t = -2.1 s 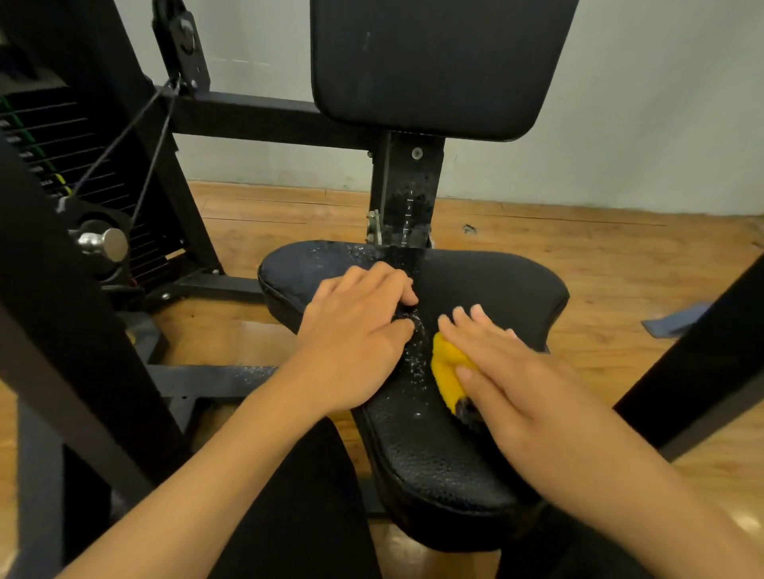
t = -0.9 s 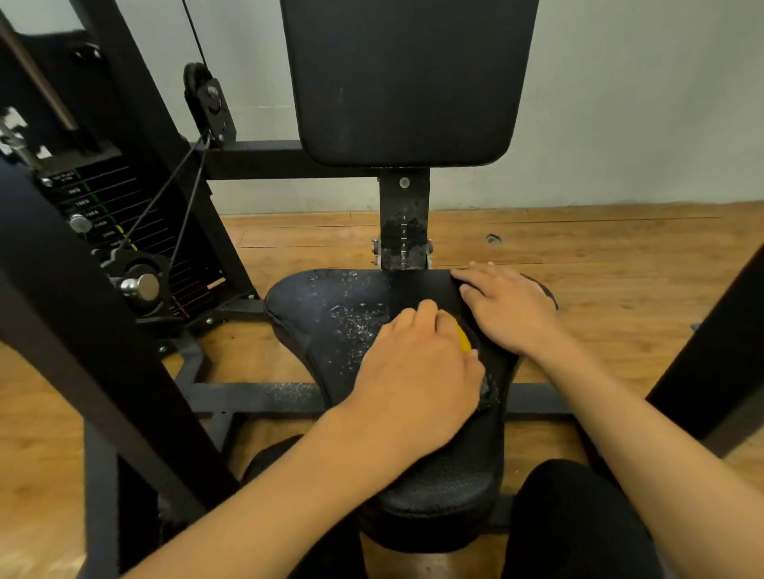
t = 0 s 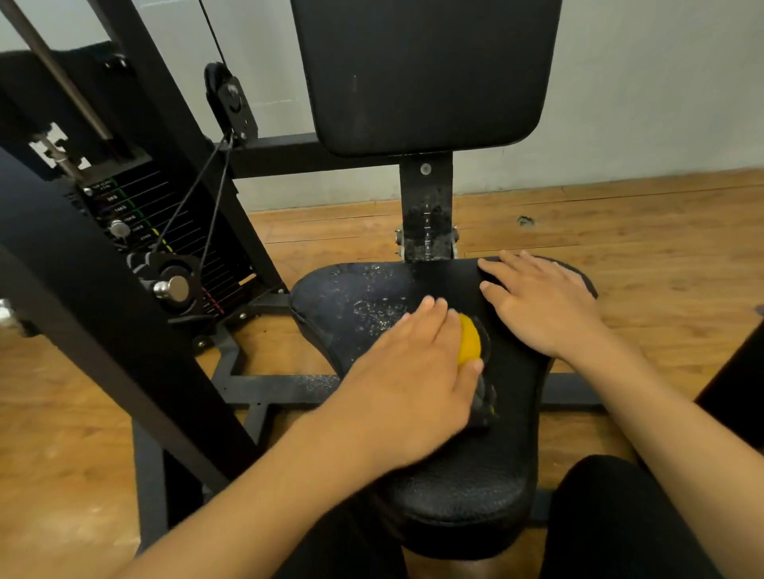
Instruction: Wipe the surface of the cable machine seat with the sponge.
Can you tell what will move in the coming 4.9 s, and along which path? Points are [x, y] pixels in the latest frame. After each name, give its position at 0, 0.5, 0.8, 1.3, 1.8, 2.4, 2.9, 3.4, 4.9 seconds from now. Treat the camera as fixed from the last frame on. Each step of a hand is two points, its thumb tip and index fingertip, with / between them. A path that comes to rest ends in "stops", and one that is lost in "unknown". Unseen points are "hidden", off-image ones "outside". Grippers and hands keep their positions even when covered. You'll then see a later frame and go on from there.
yellow and dark gray sponge: [469, 349] [471, 340] [462, 291] [454, 399] [450, 322] [425, 259] [419, 290] [423, 277] [388, 284]
left hand: [478, 351]/[460, 290] [471, 338]/[462, 289] [456, 292]/[445, 267] [501, 425]/[468, 328] [451, 328]/[448, 283] [417, 257]/[408, 274] [430, 297]/[412, 270] [423, 285]/[418, 254] [381, 284]/[386, 260]
right hand: [485, 276]/[480, 253] [483, 273]/[479, 252] [481, 274]/[478, 251] [481, 275]/[480, 251] [480, 277]/[479, 254] [480, 278]/[480, 255] [480, 280]/[487, 253] [444, 300]/[458, 267] [443, 302]/[456, 266]

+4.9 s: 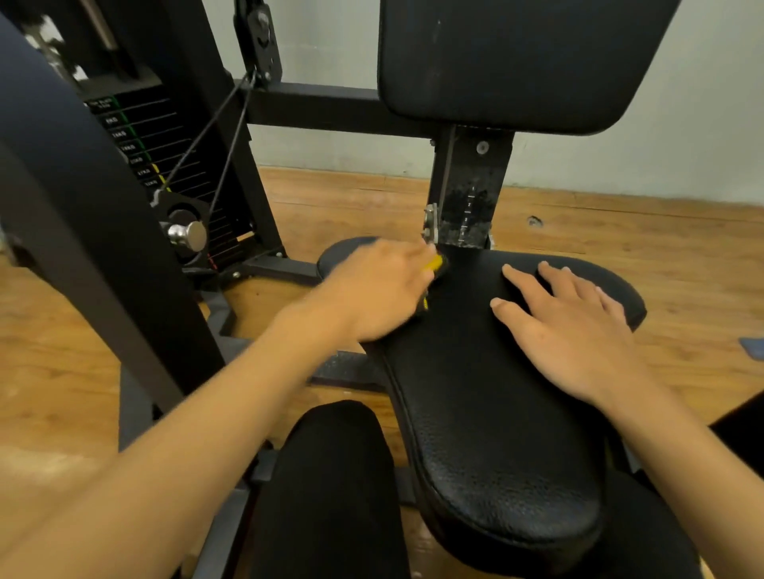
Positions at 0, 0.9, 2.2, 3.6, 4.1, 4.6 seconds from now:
yellow and dark gray sponge: [433, 266] [368, 253] [375, 492] [338, 264] [414, 245] [386, 259]
left hand: [427, 264]/[431, 240] [360, 244]/[366, 227] [448, 487]/[344, 426] [357, 264]/[346, 236] [419, 252]/[427, 239] [373, 265]/[367, 245]
right hand: [495, 295]/[507, 258] [496, 291]/[504, 257] [493, 294]/[503, 262] [489, 296]/[506, 262] [492, 291]/[508, 259] [377, 257]/[377, 213]

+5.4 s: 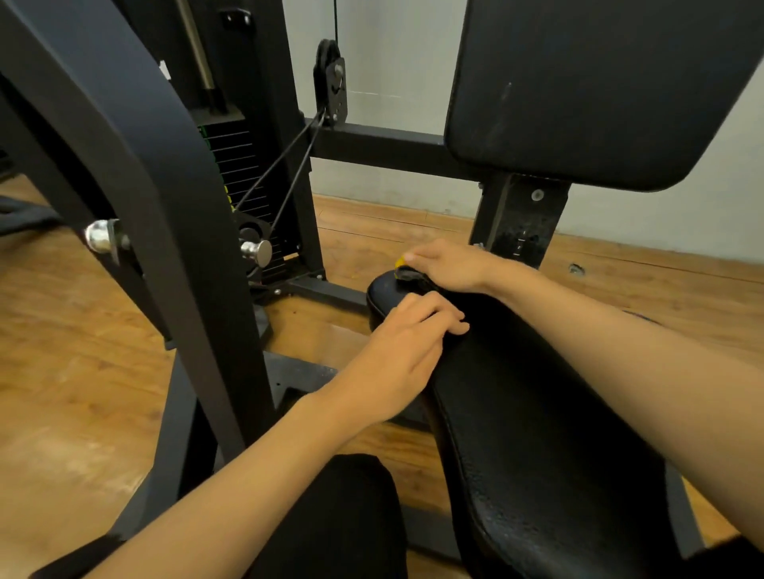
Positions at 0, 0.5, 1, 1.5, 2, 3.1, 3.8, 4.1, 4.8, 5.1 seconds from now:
yellow and dark gray sponge: [406, 267] [443, 279] [482, 285] [475, 288] [544, 297] [564, 298] [640, 320] [626, 409] [663, 337] [707, 363]
left hand: [442, 332]/[460, 329] [495, 378]/[506, 335] [502, 372]/[506, 335] [499, 369]/[505, 335] [502, 369]/[508, 334] [499, 364]/[507, 331] [493, 363]/[506, 333] [479, 372]/[508, 336] [501, 372]/[507, 336] [503, 371]/[507, 337]
right hand: [390, 256]/[399, 266] [436, 266]/[423, 275] [485, 277]/[470, 278] [477, 286]/[458, 267] [548, 300]/[525, 285] [570, 297]/[552, 301] [642, 320]/[618, 313] [624, 448]/[572, 388] [659, 343]/[634, 318] [688, 374]/[681, 341]

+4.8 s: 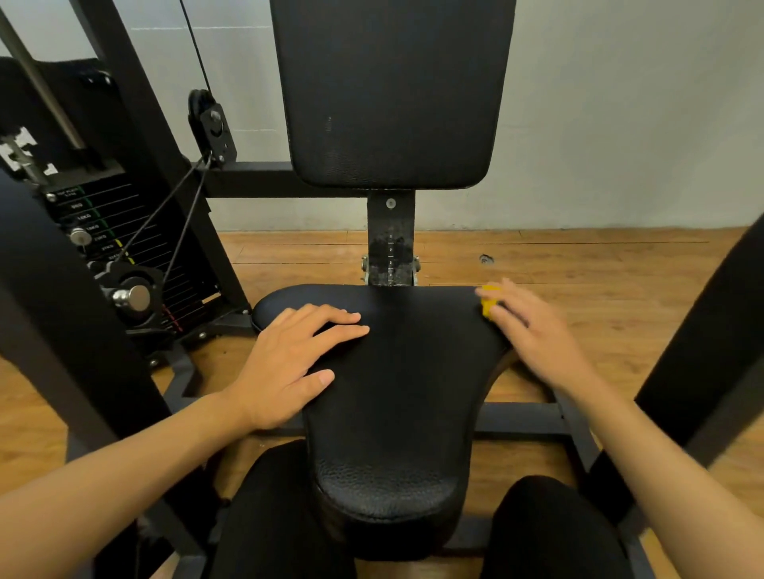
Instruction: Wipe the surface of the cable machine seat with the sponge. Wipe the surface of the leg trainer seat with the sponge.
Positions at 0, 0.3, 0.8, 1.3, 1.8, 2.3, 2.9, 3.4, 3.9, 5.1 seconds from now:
yellow and dark gray sponge: [491, 301] [516, 314] [423, 409] outside hidden hidden hidden hidden hidden outside
left hand: [341, 355]/[367, 327] [341, 354]/[368, 327] [348, 369]/[360, 333] unknown
right hand: [487, 306]/[469, 290] [505, 325]/[497, 301] [385, 431]/[397, 419] outside unknown

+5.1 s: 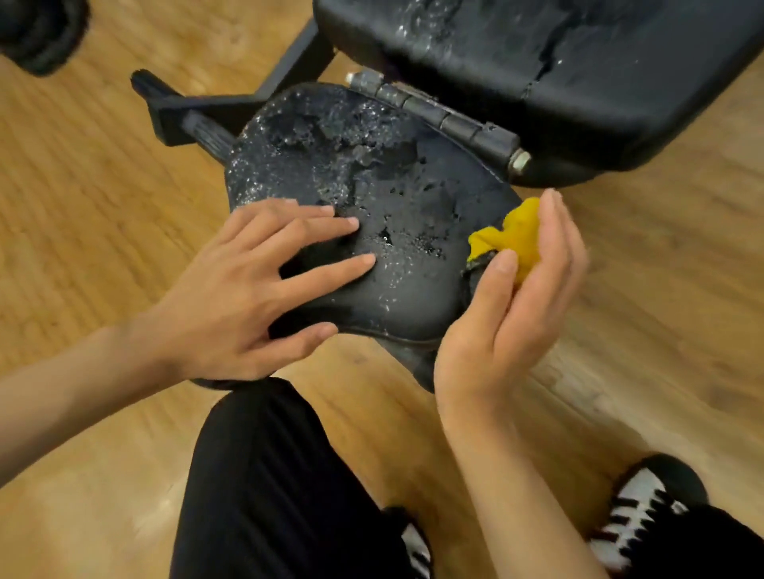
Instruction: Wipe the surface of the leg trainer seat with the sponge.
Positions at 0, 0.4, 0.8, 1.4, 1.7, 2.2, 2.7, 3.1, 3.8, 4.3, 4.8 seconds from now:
yellow and dark gray sponge: [507, 242] [480, 228] [446, 286] [494, 239] [479, 281] [512, 249] [524, 224] [440, 304] [384, 314] [359, 301] [368, 328]
left hand: [339, 316]/[369, 247] [343, 306]/[370, 243] [342, 314]/[373, 249] [341, 314]/[371, 246] [340, 316]/[369, 248] [340, 315]/[370, 249] [339, 315]/[370, 249] [340, 311]/[370, 249] [306, 294]/[357, 249] [311, 285]/[342, 246] [312, 282]/[342, 244]
right hand: [516, 257]/[542, 212] [495, 223]/[532, 164] [450, 297]/[494, 240] [503, 246]/[560, 186] [467, 306]/[541, 264] [522, 257]/[571, 213] [533, 227]/[567, 182] [450, 306]/[484, 250] [395, 334]/[353, 310] [370, 343]/[322, 327] [385, 341]/[342, 325]

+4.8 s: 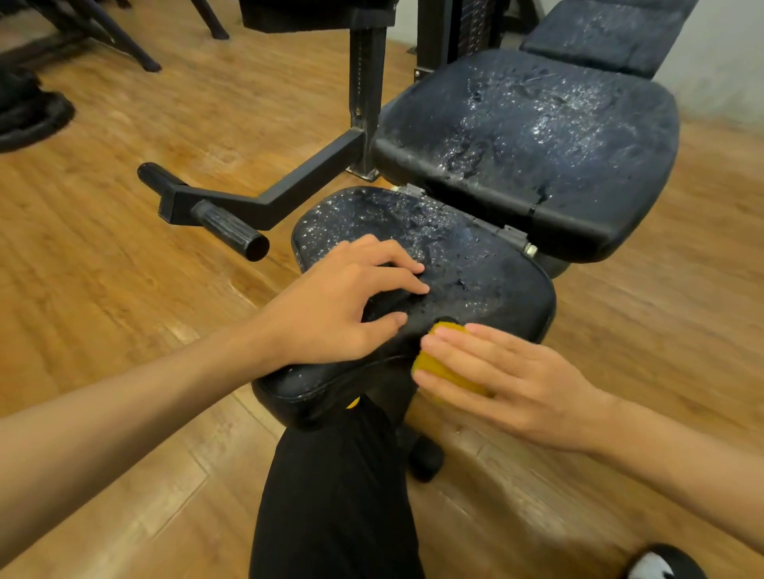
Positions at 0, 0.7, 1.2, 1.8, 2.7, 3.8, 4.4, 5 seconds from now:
yellow and dark gray sponge: [446, 358] [412, 366] [276, 432] [339, 393] [414, 355] [476, 224] [402, 206] [408, 207]
left hand: [409, 311]/[425, 288] [409, 311]/[423, 287] [402, 304]/[419, 285] [399, 305]/[415, 284] [400, 306]/[417, 286] [414, 308]/[408, 282] [422, 334]/[409, 278] [429, 345]/[412, 279]
right hand: [458, 373]/[425, 355] [435, 381]/[401, 362] [261, 448]/[254, 410] [319, 416]/[355, 368] [436, 362]/[424, 333] [473, 228]/[472, 216] [415, 209]/[397, 184] [422, 210]/[400, 191]

